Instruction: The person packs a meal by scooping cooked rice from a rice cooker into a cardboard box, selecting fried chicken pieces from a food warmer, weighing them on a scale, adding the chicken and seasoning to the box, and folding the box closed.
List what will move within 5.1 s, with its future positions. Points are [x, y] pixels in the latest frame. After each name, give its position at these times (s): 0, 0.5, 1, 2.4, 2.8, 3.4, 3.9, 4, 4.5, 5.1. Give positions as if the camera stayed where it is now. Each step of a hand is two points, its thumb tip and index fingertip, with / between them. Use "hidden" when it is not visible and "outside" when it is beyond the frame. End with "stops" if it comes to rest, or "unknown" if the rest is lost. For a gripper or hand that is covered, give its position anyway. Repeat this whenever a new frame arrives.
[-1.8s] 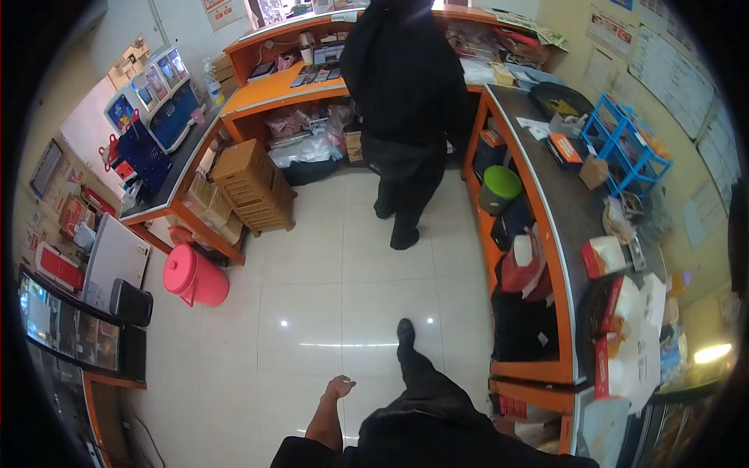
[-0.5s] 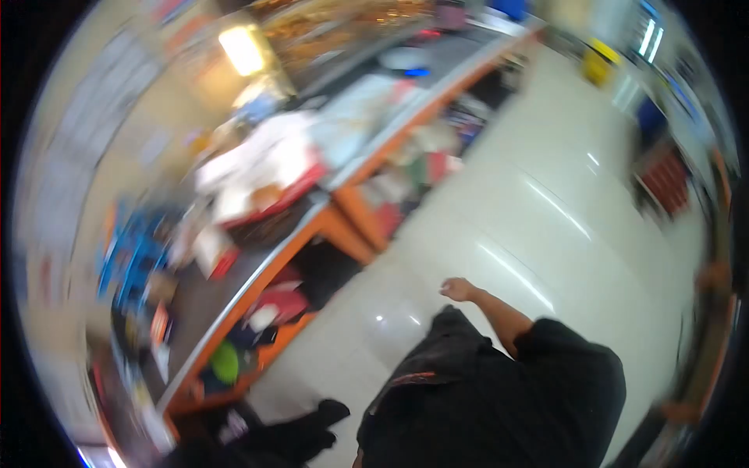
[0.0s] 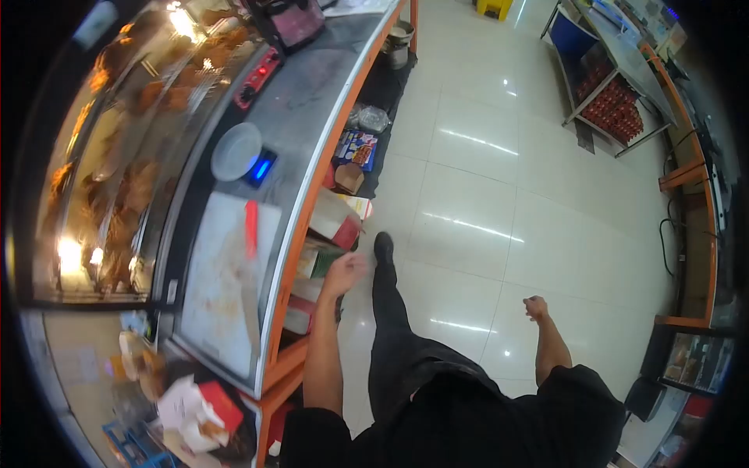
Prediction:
brown cardboard takeaway box: [349, 178] [356, 169] [343, 177] hidden [337, 11] stops
white rice paddle: hidden hidden hidden hidden [372, 4] [372, 4] [372, 4] [372, 4] [376, 6] outside
left hand: [365, 267]/[362, 253] [362, 181]/[357, 182] [355, 175]/[353, 178] outside outside outside outside outside outside outside
right hand: [524, 300]/[526, 304] [389, 191]/[392, 189] [351, 183]/[355, 168] [454, 18]/[452, 15] outside outside outside outside outside outside

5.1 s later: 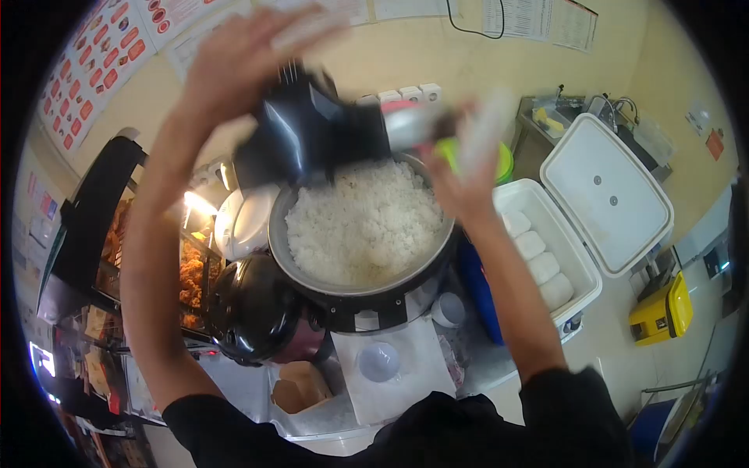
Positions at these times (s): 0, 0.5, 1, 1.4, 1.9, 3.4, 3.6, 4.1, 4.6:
large rice cooker lid: [328, 117] [331, 59] [335, 68] stops
white rice paddle: [482, 135] [451, 154] [431, 166] [420, 173] [408, 180] hidden hidden [342, 162] [323, 137]
small plastic-lined rice mold bowl: [448, 309] [448, 309] [448, 309] [453, 364] [454, 363] [241, 334] [297, 297] [317, 200] [294, 189]
left hand: [286, 60]/[318, 31] [247, 271]/[254, 263] [448, 314]/[431, 327] [445, 348]/[439, 347] [449, 355]/[453, 340] [259, 366]/[221, 314] [324, 322]/[284, 275] [291, 181]/[315, 178] [250, 179]/[292, 165]
right hand: [418, 158]/[457, 110] outside [432, 92]/[429, 87] [446, 165]/[442, 162] [433, 187]/[427, 183] [377, 242]/[378, 242] [376, 247]/[376, 248] [359, 146]/[363, 142] [352, 146]/[353, 137]

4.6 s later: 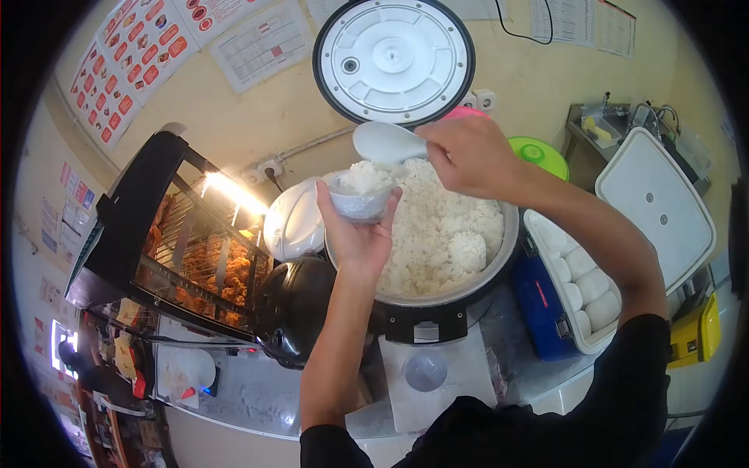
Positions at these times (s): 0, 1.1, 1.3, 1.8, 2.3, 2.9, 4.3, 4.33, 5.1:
white rice paddle: [396, 143] [434, 243] [425, 181] [421, 137] [390, 164] [382, 193] [430, 272] [431, 272] [419, 208]
small plastic-lined rice mold bowl: [359, 195] [333, 222] [360, 221] [381, 215] [374, 213] [375, 208] [326, 242] [328, 247] [410, 220]
left hand: [315, 182]/[357, 170] [295, 205]/[328, 195] [322, 207]/[351, 196] [350, 189]/[379, 181] [339, 189]/[371, 183] [337, 182]/[355, 177] [281, 223]/[315, 210] [282, 228]/[315, 215] [374, 191]/[401, 184]
right hand: [427, 155]/[427, 144] [452, 239]/[457, 242] [447, 191]/[440, 189] [426, 154]/[447, 166] [387, 179]/[430, 180] [388, 187]/[428, 186] [443, 262]/[443, 256] [446, 262]/[445, 257] [424, 218]/[445, 194]

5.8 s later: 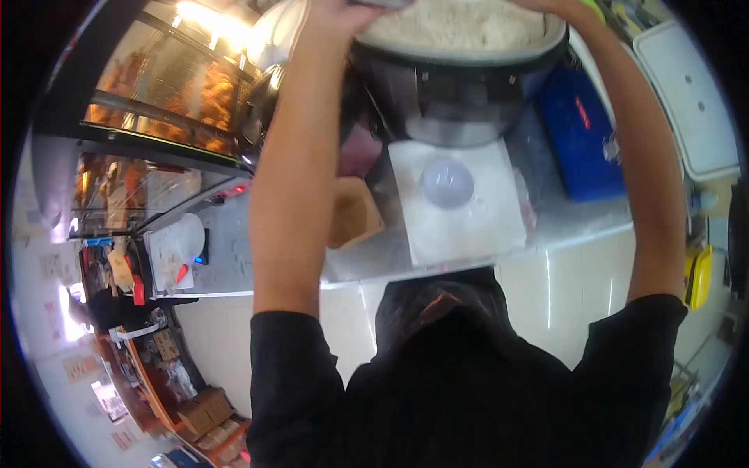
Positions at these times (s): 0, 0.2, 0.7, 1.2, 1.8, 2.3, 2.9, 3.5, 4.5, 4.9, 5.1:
brown cardboard takeaway box: [351, 213] [351, 213] [351, 213] [351, 213] [321, 238] [271, 262] [146, 284] [150, 258] stops
white rice paddle: outside outside [576, 17] [359, 189] [328, 229] [282, 216] [241, 204] stops
small plastic-lined rice mold bowl: [331, 34] [298, 65] [315, 200] [469, 234] hidden hidden hidden hidden hidden hidden hidden
left hand: outside [240, 59]/[287, 34] [337, 216]/[316, 183] [480, 240]/[442, 211] [318, 278]/[283, 244] [265, 291]/[245, 262] [152, 297]/[140, 288] [160, 285]/[159, 282] [148, 291]/[145, 291] [143, 292]/[141, 292] [141, 296]/[139, 296]
right hand: outside [546, 4]/[569, 12] [584, 30]/[594, 34] [408, 195]/[386, 180] [316, 237]/[319, 233] [252, 265]/[254, 261] [186, 250]/[185, 243] [157, 301]/[156, 300] [150, 274]/[147, 270] [143, 267]/[139, 248] [131, 271]/[124, 245]

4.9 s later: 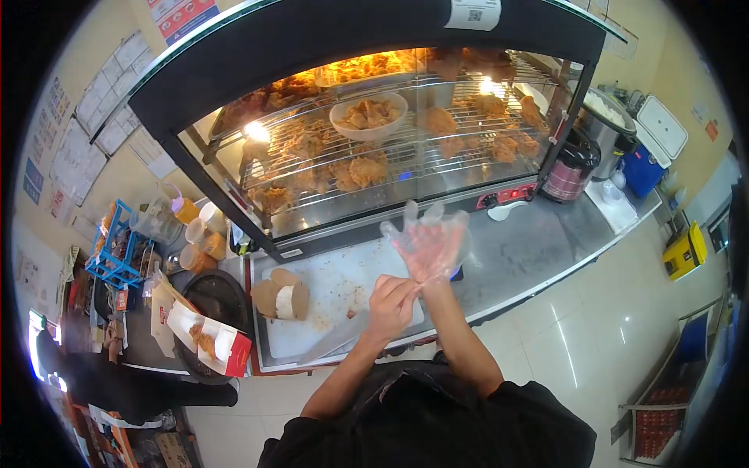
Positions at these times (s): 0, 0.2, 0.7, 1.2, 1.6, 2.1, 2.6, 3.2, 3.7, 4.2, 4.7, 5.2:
sliding glass warmer door: [322, 158] [322, 158] [317, 154] [467, 139] stops
handful of small fried chicken pieces: hidden hidden hidden hidden hidden [340, 75] [417, 214] [442, 243] stops
left hand: [415, 292]/[417, 288] [411, 298]/[410, 295] [276, 195]/[239, 193] [345, 371]/[355, 352] [307, 370]/[313, 362] [307, 378]/[312, 363] [319, 372]/[323, 356] [343, 367]/[346, 349] [345, 365]/[346, 348] [358, 367]/[360, 349] [347, 366]/[350, 350] [348, 364]/[350, 345]
right hand: [464, 228]/[428, 209] [454, 222]/[410, 191] [379, 206]/[362, 196] [297, 113]/[302, 98] [348, 74]/[353, 47] [329, 64]/[324, 46] [410, 224]/[407, 204] [473, 275]/[476, 257] [391, 220]/[383, 207] [341, 102]/[339, 89] [450, 247]/[451, 242] [462, 225]/[458, 228]

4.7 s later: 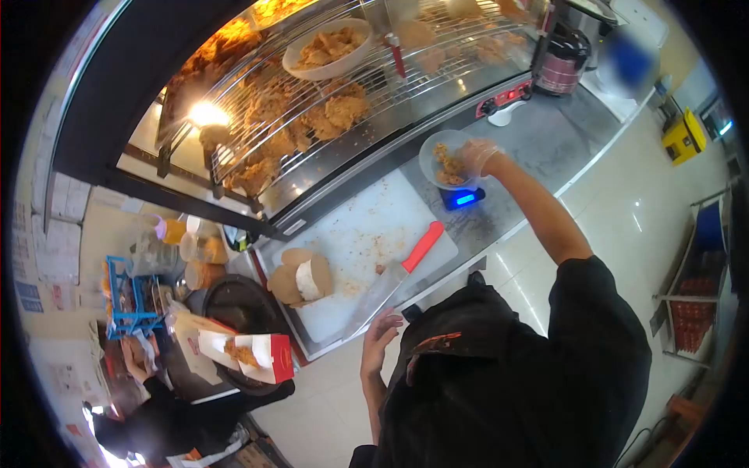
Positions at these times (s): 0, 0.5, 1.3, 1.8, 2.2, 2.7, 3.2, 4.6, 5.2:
left hand: [395, 330]/[391, 310] [395, 327]/[391, 305] [398, 327]/[392, 304] [395, 328]/[388, 306] [395, 328]/[390, 306] [389, 321]/[382, 301] [381, 337]/[375, 318] [393, 335]/[384, 315] [397, 331]/[392, 308]
right hand: [463, 166]/[462, 160] [471, 140]/[468, 144] [462, 140]/[463, 148] [463, 154]/[472, 153] [460, 148]/[484, 154] [276, 54]/[250, 38] [449, 143]/[448, 136] [465, 158]/[465, 153] [462, 140]/[469, 140]

